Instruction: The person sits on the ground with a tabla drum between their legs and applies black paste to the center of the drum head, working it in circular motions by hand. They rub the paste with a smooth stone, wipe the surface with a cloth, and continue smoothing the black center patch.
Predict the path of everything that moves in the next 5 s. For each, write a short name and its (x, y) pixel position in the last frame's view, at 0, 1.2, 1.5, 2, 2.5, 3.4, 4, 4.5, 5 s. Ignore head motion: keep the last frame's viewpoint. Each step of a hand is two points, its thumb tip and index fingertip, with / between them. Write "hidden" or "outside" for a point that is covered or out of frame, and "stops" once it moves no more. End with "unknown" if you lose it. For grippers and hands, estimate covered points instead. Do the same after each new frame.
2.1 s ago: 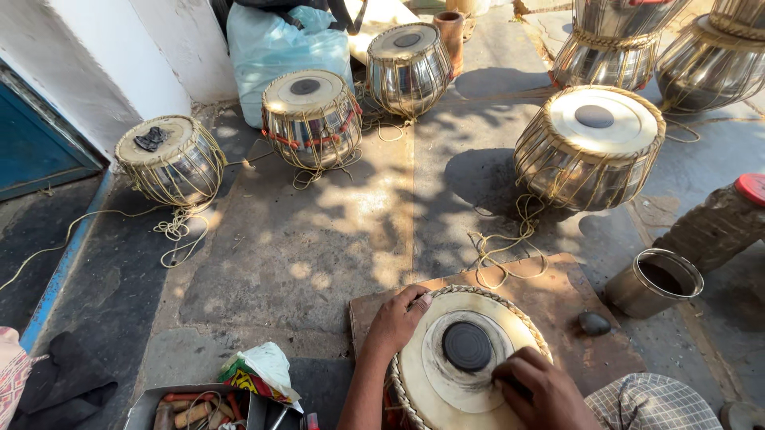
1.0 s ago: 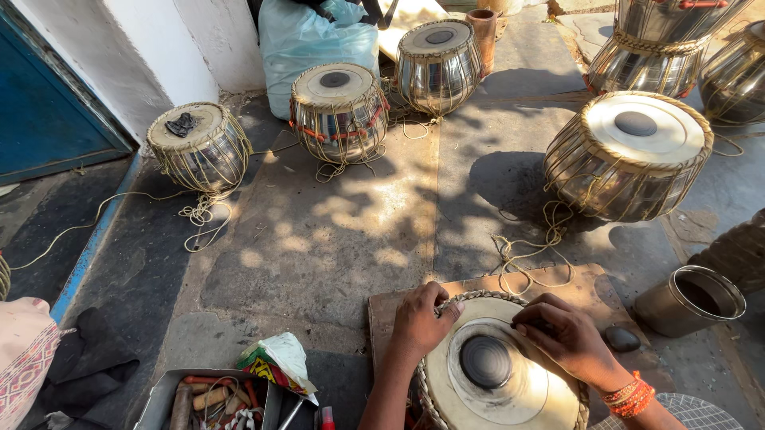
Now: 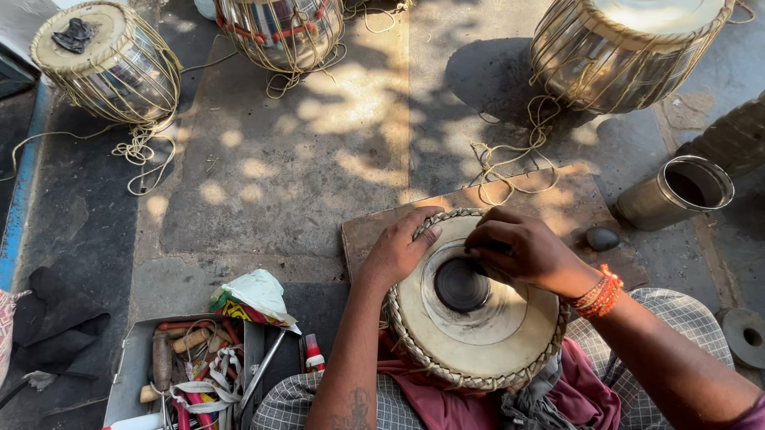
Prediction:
tabla drum with cream head, black center and braided rim: (476, 301) (471, 295) (476, 298) (476, 299) (472, 293) (474, 291) (468, 291) (471, 294) (462, 293)
small metal scraper blade: (480, 250) (503, 262) (471, 257) (483, 281) (496, 305) (503, 281) (507, 266) stops
left hand: (440, 228)/(439, 209) (427, 220)/(416, 208) (433, 223)/(433, 211) (431, 223)/(431, 212) (423, 217)/(413, 220) (424, 213)/(426, 206) (421, 213)/(410, 204) (422, 216)/(419, 213) (418, 223)/(405, 213)
right hand: (473, 256)/(471, 244) (498, 265)/(496, 255) (463, 266)/(457, 252) (480, 277)/(470, 263) (498, 307)/(500, 296) (497, 291)/(490, 275) (502, 271)/(501, 258) (506, 299)/(502, 286) (501, 274)/(500, 262)

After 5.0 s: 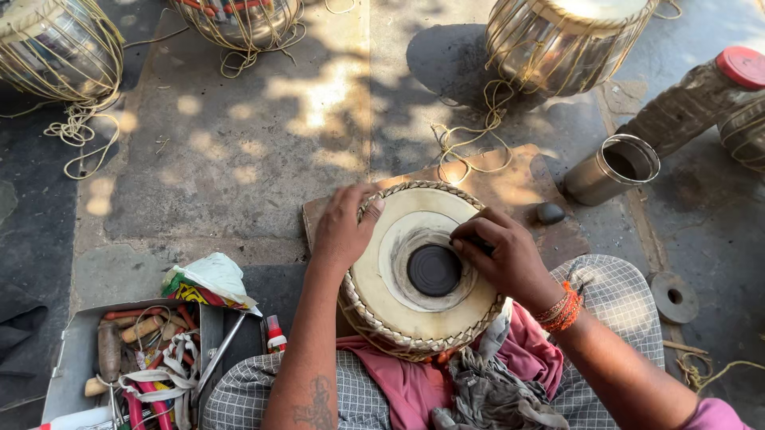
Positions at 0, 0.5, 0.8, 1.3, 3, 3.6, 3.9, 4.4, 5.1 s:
small metal scraper blade: (466, 241) (465, 262) (477, 247) hidden (469, 218) (447, 233) (472, 259) (456, 227) (472, 255)
left hand: (379, 201)/(366, 193) (378, 194)/(377, 188) (369, 200)/(360, 200) (380, 198)/(378, 198) (490, 372)/(496, 359) (387, 202)/(385, 182) (386, 195)/(385, 183) stops
right hand: (457, 246)/(456, 235) (465, 275)/(464, 262) (474, 251)/(476, 243) (457, 248)/(451, 234) (464, 220)/(465, 209) (445, 239)/(438, 227) (470, 267)/(464, 253) (453, 235)/(447, 224) (469, 265)/(465, 251)

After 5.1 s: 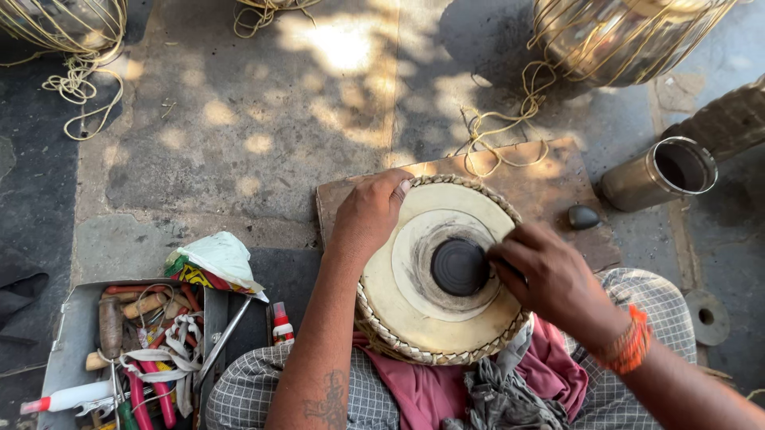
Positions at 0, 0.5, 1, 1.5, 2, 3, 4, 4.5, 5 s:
tabla drum with cream head, black center and braided rim: (442, 270) (450, 269) (453, 269) (457, 260) (457, 263) (456, 264) (451, 260) (457, 264) (452, 259)
small metal scraper blade: (497, 260) (472, 233) (500, 248) (512, 259) (481, 217) (499, 219) (500, 217) (496, 229) (496, 215)
left hand: (406, 185)/(406, 176) (412, 185)/(412, 176) (413, 184)/(412, 182) (407, 176)/(403, 181) (423, 187)/(418, 167) (416, 187)/(404, 173) (397, 184)/(381, 171) (412, 183)/(408, 180) (388, 186)/(375, 188)
right hand: (494, 271)/(490, 255) (473, 241)/(466, 228) (493, 254)/(489, 241) (508, 262)/(511, 249) (479, 224)/(475, 212) (491, 221)/(493, 210) (492, 221)/(494, 210) (489, 233)/(488, 222) (485, 220)/(490, 211)

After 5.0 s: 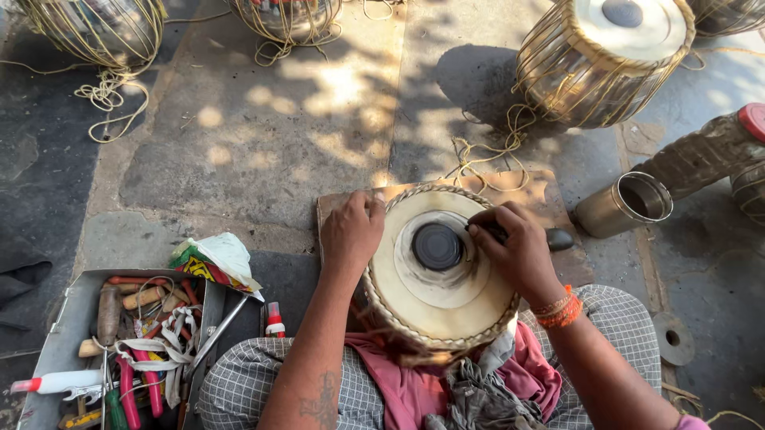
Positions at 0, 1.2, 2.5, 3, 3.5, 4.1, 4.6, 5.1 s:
small metal scraper blade: (480, 228) (447, 228) (454, 243) (472, 285) (452, 243) (470, 291) (466, 241) (451, 248)
left hand: (384, 200)/(372, 202) (404, 205)/(403, 192) (413, 207)/(409, 195) (405, 201)/(401, 194) (411, 207)/(409, 189) (407, 206)/(403, 188) (417, 217)/(406, 190) (417, 217)/(405, 196)
right hand: (471, 232)/(475, 224) (443, 236)/(445, 227) (453, 253)/(449, 241) (471, 288)/(473, 277) (453, 251)/(453, 240) (469, 294)/(472, 281) (463, 251)/(462, 239) (453, 262)/(447, 249)

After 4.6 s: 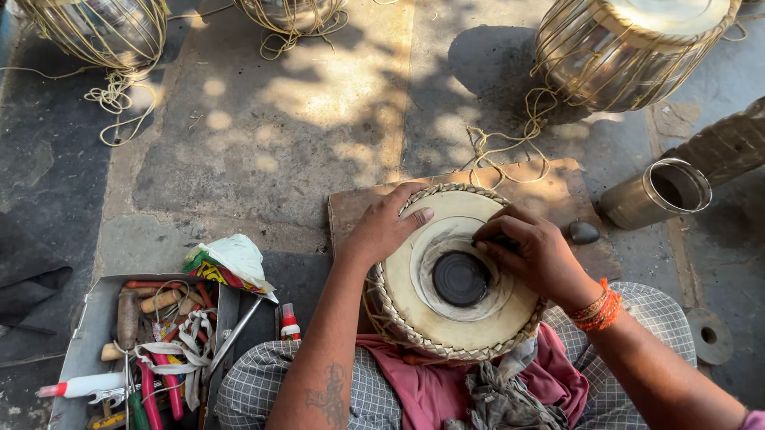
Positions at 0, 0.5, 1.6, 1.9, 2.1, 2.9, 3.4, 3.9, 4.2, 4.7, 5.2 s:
small metal scraper blade: (485, 241) (470, 253) (559, 229) (530, 251) (520, 251) (543, 263) stops
stained grey cloth rag: (508, 395) (508, 395) (508, 395) (508, 395) outside (477, 396) (501, 404) (474, 400) outside outside outside
left hand: (432, 214)/(420, 185) (431, 214)/(419, 191) (395, 205)/(384, 191) (418, 315)/(416, 304) (495, 406)/(497, 375) (393, 365)/(388, 364) (452, 413)/(425, 381) (451, 410)/(460, 405) outside/(421, 415) outside (456, 363)/(452, 365)
right hand: (481, 250)/(480, 237) (470, 262)/(464, 248) (546, 232)/(549, 228) (524, 237)/(520, 232) (517, 239)/(521, 225) (588, 345)/(566, 344) (585, 349)/(555, 343) (520, 395)/(503, 346) (589, 385)/(563, 376) outside outside

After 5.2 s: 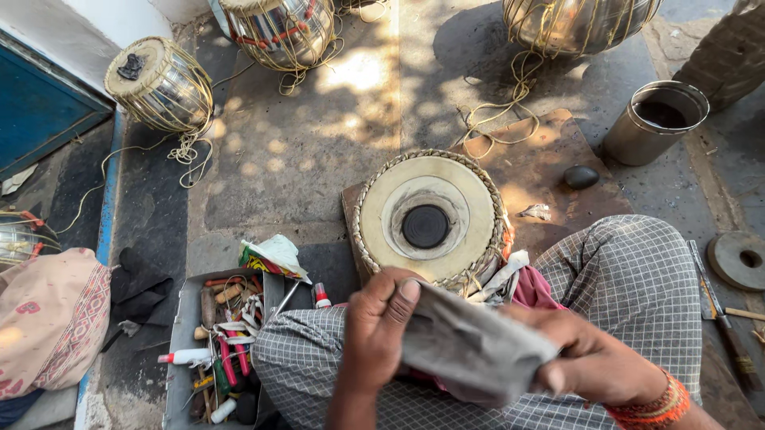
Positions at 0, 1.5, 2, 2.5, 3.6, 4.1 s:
tabla drum with cream head, black center and braided rim: (429, 221) (452, 236) (452, 237) (437, 219) (422, 222) (427, 221)
stained grey cloth rag: (469, 344) (469, 324) (463, 326) (480, 316) (519, 322) (556, 315)
left hand: (420, 291)/(426, 297) (395, 189)/(398, 181) (392, 187)/(394, 184) (382, 237)/(363, 228) (509, 315)/(502, 319) (377, 185)/(365, 169)
right hand: (548, 377)/(512, 375) (510, 264)/(486, 243) (491, 293)/(481, 276) (513, 280)/(481, 286) (575, 308)/(535, 293) (635, 274)/(607, 243)

